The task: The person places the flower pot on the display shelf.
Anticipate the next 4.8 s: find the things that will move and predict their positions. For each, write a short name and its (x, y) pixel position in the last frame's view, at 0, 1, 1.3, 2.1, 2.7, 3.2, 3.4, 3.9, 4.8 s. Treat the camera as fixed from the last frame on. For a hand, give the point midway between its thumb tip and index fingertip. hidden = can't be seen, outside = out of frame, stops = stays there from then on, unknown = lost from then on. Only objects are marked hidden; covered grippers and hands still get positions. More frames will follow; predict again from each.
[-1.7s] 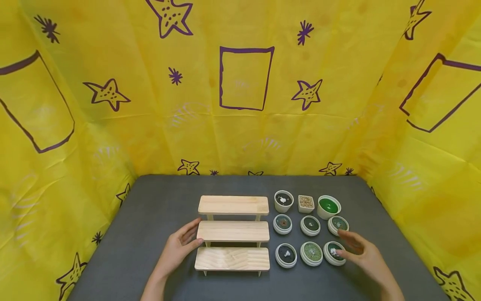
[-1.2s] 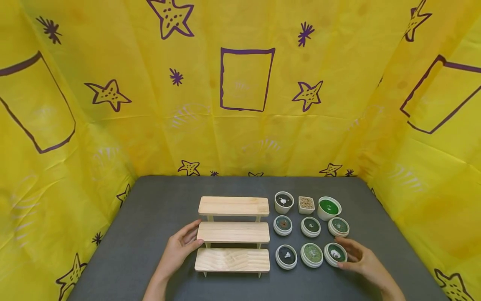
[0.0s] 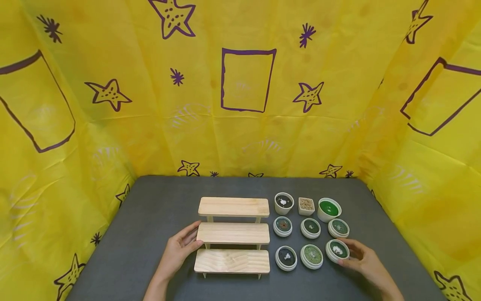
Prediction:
round white pot with dark green filling: (337, 251) (305, 217) (289, 202) (241, 199) (217, 200) (211, 199) stops
right hand: (337, 252) (305, 217) (287, 203) (237, 199) (212, 199) (205, 198) (205, 198) (205, 199) (215, 195)

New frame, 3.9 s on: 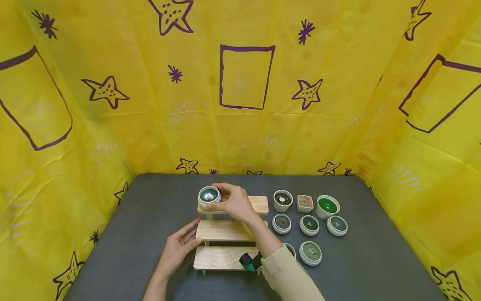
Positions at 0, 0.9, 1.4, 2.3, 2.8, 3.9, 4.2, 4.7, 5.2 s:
right hand: (204, 197) (214, 193) (237, 194) (285, 213) (304, 225) (312, 251) (310, 254) stops

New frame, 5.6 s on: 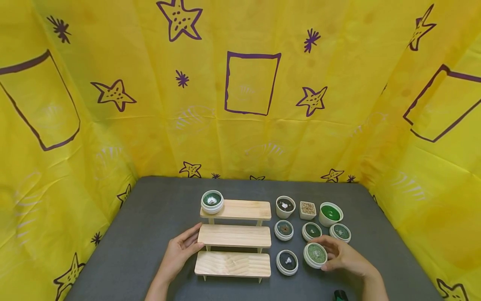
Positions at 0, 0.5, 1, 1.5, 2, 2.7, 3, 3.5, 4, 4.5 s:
round white pot with light green filling: (316, 255) (313, 236) (297, 220) (272, 211) (255, 207) (240, 203) stops
right hand: (315, 256) (313, 237) (297, 222) (269, 212) (251, 210) (236, 204) (236, 203) (234, 203) (234, 202) (253, 200)

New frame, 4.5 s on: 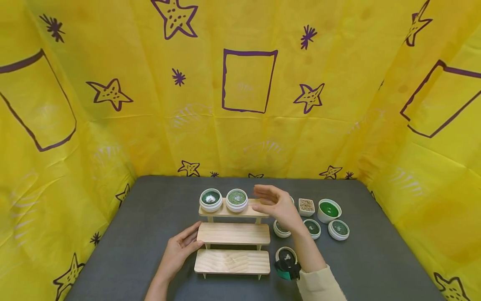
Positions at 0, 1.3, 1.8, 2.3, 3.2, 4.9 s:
round white pot with black filling: (286, 258) (286, 258) (287, 259) (286, 259) (286, 257) (276, 210)
right hand: (251, 198) (287, 248) (287, 257) (286, 260) (286, 258) (275, 211)

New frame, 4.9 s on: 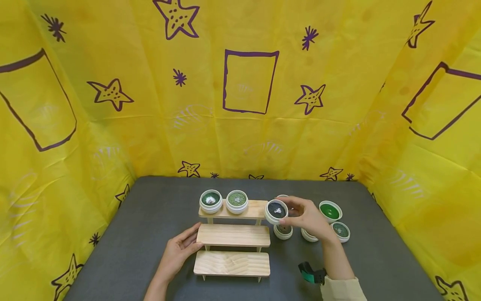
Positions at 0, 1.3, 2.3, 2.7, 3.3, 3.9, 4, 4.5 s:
round white pot with black filling: (277, 212) (262, 202) stops
right hand: (275, 212) (260, 201) (261, 201) (268, 203) (301, 204) (335, 207) (337, 208) (342, 216)

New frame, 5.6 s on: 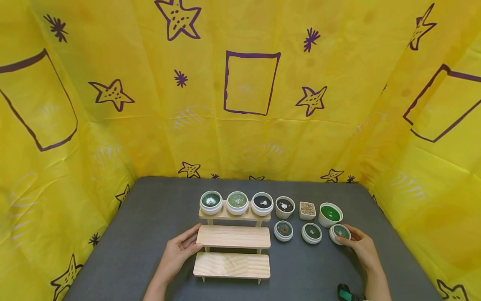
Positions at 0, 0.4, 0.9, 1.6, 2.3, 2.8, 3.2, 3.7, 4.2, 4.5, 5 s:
round white pot with grey-teal filling: (340, 234) (340, 234) (344, 233) (344, 225) (319, 214) (303, 213) (288, 216) (259, 227) (233, 235) (222, 236) (214, 236)
right hand: (340, 234) (339, 234) (344, 232) (343, 223) (319, 213) (302, 211) (288, 215) (257, 227) (229, 236) (217, 235) (209, 234)

